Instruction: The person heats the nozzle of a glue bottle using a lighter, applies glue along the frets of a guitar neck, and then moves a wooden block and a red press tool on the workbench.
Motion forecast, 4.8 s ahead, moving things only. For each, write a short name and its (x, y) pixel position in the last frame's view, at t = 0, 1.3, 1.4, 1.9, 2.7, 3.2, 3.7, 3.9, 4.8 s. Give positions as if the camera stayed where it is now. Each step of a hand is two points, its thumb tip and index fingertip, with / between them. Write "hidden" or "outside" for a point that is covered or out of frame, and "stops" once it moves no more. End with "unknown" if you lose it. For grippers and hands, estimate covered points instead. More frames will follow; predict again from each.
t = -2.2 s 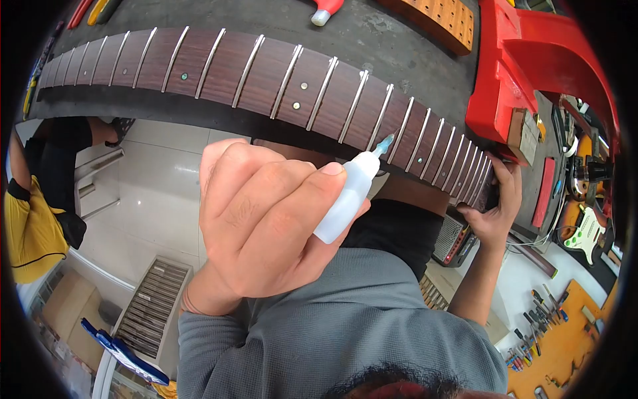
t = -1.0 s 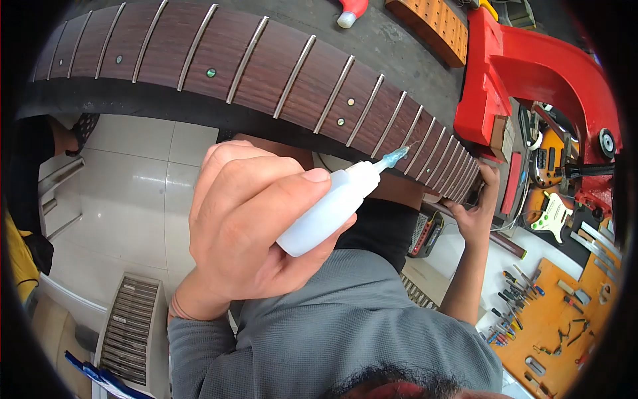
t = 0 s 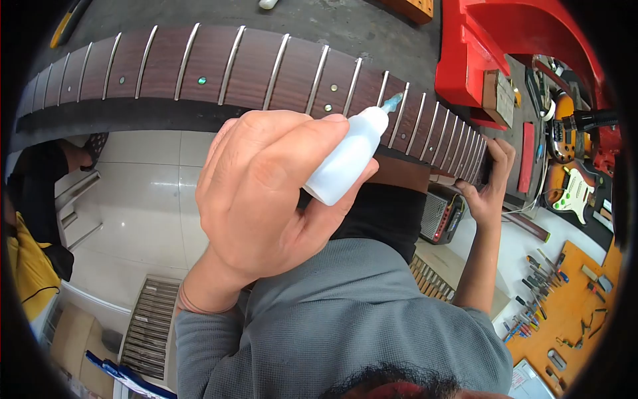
small white glue bottle with blue nozzle: (348, 155) (357, 158) (356, 156) (360, 148) (359, 161) (352, 184) (339, 230) (328, 221) (367, 190)
left hand: (346, 162)/(336, 116) (347, 160)/(355, 123) (347, 157)/(354, 121) (351, 150)/(360, 114) (351, 163)/(357, 129) (345, 184)/(351, 156) (336, 224)/(339, 207) (336, 214)/(325, 195) (368, 183)/(376, 185)

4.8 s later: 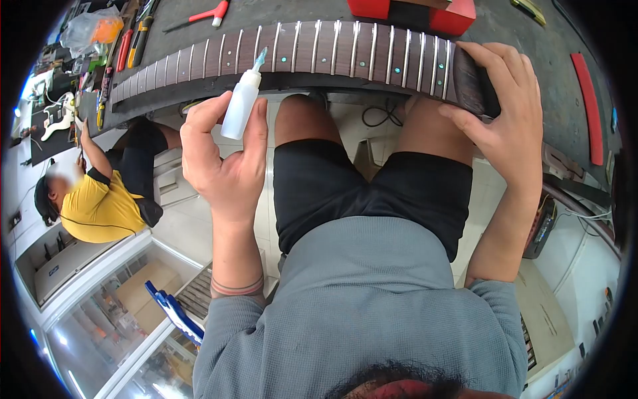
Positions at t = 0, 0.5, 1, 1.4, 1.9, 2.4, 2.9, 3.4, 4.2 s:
small white glue bottle with blue nozzle: (241, 103) (252, 100) (257, 95) (260, 102) (240, 131) (181, 122) (171, 120) (412, 171) hidden
left hand: (264, 103)/(226, 95) (270, 102)/(239, 92) (270, 100)/(247, 87) (273, 108)/(251, 94) (255, 128)/(221, 122) (197, 121)/(172, 120) (170, 130)/(168, 112) (390, 175)/(409, 132) (428, 195)/(441, 175)
right hand: (447, 108)/(465, 49) (450, 108)/(468, 48) (451, 107)/(468, 48) (449, 106)/(468, 48) (449, 107)/(466, 47) (444, 109)/(464, 42) (447, 113)/(461, 33) (411, 209)/(436, 157) unknown

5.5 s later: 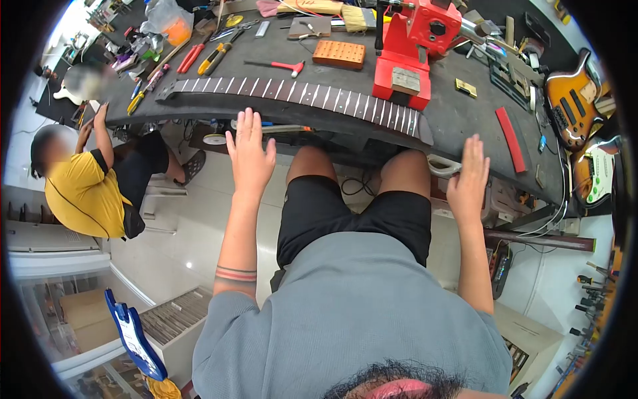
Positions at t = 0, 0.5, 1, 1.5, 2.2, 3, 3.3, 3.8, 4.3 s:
wooden block with drilled holes: (339, 54) (339, 54) (339, 54) (339, 54) (339, 54) (348, 52) (334, 26) (389, 84) (411, 115)
long red sanding block: (512, 139) (512, 139) (512, 139) (512, 139) (512, 139) (512, 139) (510, 129) (501, 152) (426, 101)
left hand: (271, 143)/(250, 110) (265, 139)/(240, 107) (274, 137)/(244, 104) (314, 188)/(344, 148) (378, 196)/(380, 194) (325, 62)/(345, 37) (321, 35)/(332, 14) (383, 95)/(382, 59) (404, 121)/(404, 90)
right hand: (461, 177)/(470, 139) (457, 177)/(465, 139) (469, 165)/(488, 137) (385, 209)/(400, 145) (465, 217)/(464, 210) (483, 126)/(483, 123) (517, 146)/(535, 134) (516, 166)/(526, 165) (462, 93)/(451, 79)

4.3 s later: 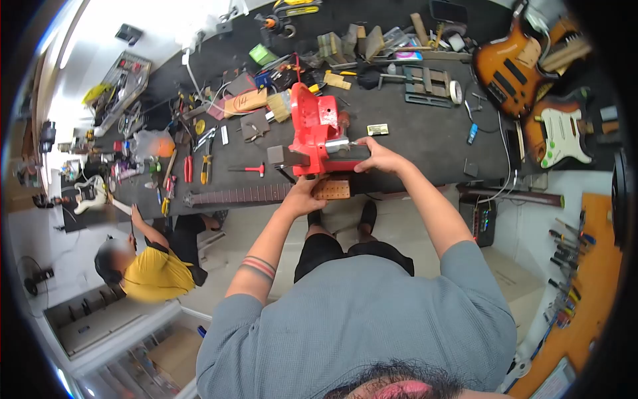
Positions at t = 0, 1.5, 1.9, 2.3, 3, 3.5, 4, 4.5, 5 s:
wooden block with drilled holes: (331, 190) (332, 173) (333, 170) (333, 178) (247, 231) (235, 246) hidden hidden hidden
left hand: (325, 202)/(323, 175) (327, 192)/(314, 171) (323, 188)/(316, 175) (326, 195)/(320, 176) (240, 234)/(250, 231) (217, 241)/(228, 241) (155, 218)/(160, 216) (247, 245)/(247, 247) (272, 141)/(284, 148)
right hand: (355, 170)/(355, 144) (345, 145)/(340, 139) (350, 140)/(353, 135) (353, 153)/(357, 151) (358, 229)/(363, 231) (277, 222)/(286, 224) (248, 223)/(258, 226) (328, 234)/(336, 241) (364, 136)/(361, 153)

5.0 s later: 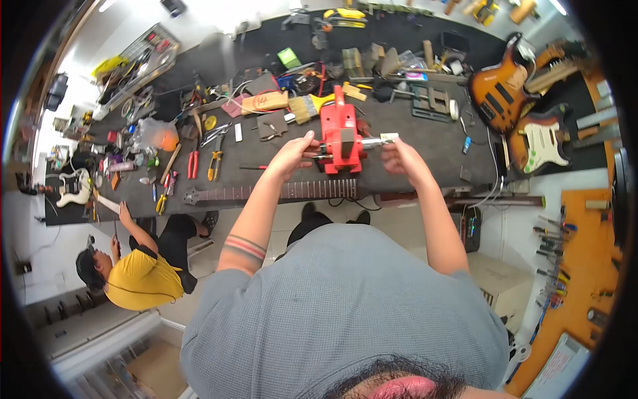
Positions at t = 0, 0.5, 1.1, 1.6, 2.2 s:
red arbor press: (341, 135) (341, 134) (351, 135) (452, 178) (532, 304)
left hand: (310, 134)/(316, 144) (332, 131)/(340, 139) (345, 125)/(350, 137) (454, 165)/(452, 176) (538, 299)/(532, 304)
right hand: (392, 138)/(384, 154) (364, 129)/(351, 139) (372, 140)/(361, 137) (466, 197)/(458, 188) (527, 316)/(525, 308)

